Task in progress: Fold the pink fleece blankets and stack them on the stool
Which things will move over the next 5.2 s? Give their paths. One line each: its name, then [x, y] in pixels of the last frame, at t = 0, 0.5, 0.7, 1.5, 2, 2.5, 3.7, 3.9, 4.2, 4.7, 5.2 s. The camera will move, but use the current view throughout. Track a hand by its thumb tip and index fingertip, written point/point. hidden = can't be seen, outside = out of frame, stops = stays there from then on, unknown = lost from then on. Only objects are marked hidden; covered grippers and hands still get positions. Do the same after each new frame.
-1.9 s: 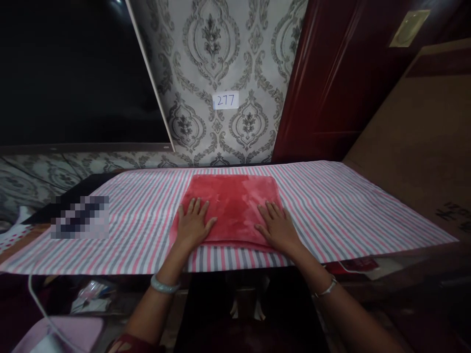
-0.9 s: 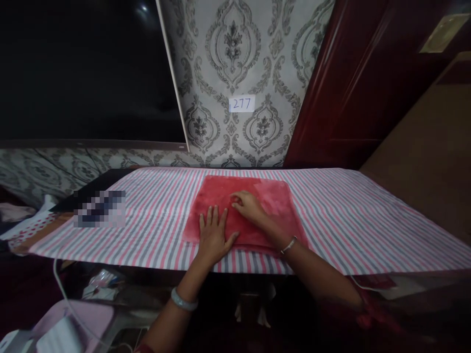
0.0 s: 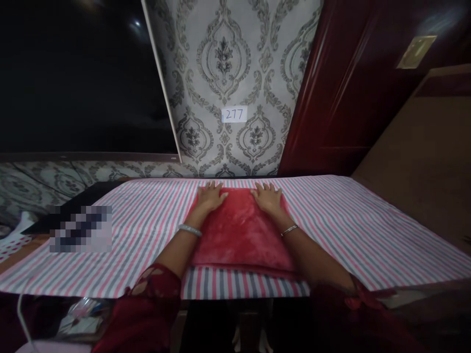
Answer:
left hand: [226, 195]/[221, 186] [223, 198]/[218, 192] [223, 199]/[218, 191] [250, 201]/[247, 191] [250, 204]/[248, 194] [248, 203]/[246, 193] [248, 202]/[247, 193] [249, 203]/[248, 193] [249, 203]/[245, 191] [225, 201]/[220, 192] [219, 214]/[218, 202]
right hand: [252, 192]/[255, 186] [254, 196]/[256, 195] [254, 196]/[256, 195] [259, 194]/[260, 190] [263, 195]/[261, 193] [272, 193]/[270, 193] [284, 196]/[281, 194] [280, 188]/[277, 181] [251, 193]/[255, 185] [256, 199]/[258, 194] [267, 213]/[264, 204]

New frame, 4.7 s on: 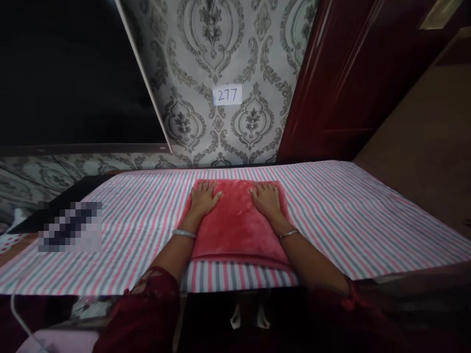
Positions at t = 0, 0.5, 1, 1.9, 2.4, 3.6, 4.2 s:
pink fleece blanket: [236, 219] [236, 219] [236, 219] [237, 236] [239, 240] stops
left hand: [220, 194]/[215, 184] [213, 208]/[212, 195] [184, 252]/[199, 235] [180, 155]/[180, 152] [200, 186]/[196, 191] [235, 205]/[233, 192] [235, 205]/[232, 191]
right hand: [252, 191]/[254, 184] [263, 205]/[260, 195] [289, 262]/[276, 241] [294, 162]/[290, 159] [278, 186]/[275, 192] [298, 197]/[292, 196] [285, 202]/[285, 206]

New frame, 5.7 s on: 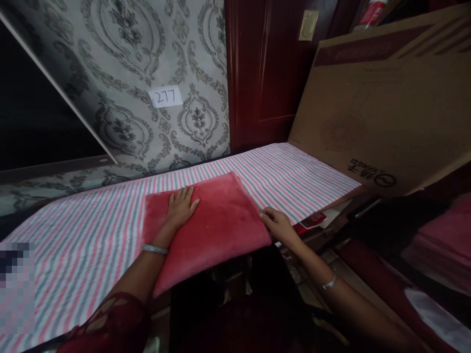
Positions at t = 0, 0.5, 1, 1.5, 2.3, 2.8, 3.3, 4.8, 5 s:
left hand: [196, 200]/[192, 188] [196, 200]/[192, 188] [197, 199]/[192, 187] [175, 191]/[169, 187] [168, 199]/[163, 196] [159, 198]/[154, 201] unknown
right hand: [260, 214]/[262, 220] [267, 239]/[270, 242] [277, 224]/[275, 216] [208, 183]/[209, 175] [214, 187]/[215, 187] [219, 190]/[221, 187] [231, 177]/[233, 174] [220, 208]/[220, 193] [222, 209]/[221, 194]

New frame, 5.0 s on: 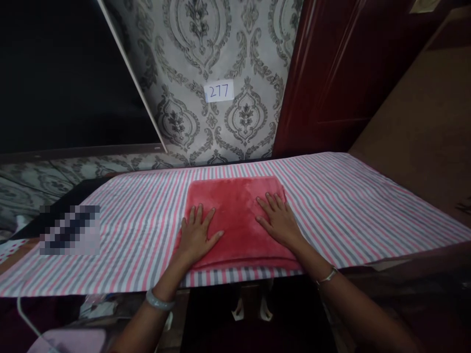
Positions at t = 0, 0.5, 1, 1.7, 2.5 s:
left hand: [220, 231]/[212, 210] [218, 230]/[211, 210] [221, 199]/[217, 185] [225, 204]/[218, 189] [237, 279]/[246, 261]
right hand: [257, 216]/[258, 199] [256, 215]/[257, 199] [226, 200]/[226, 186] [268, 211]/[272, 196] [288, 248]/[284, 226]

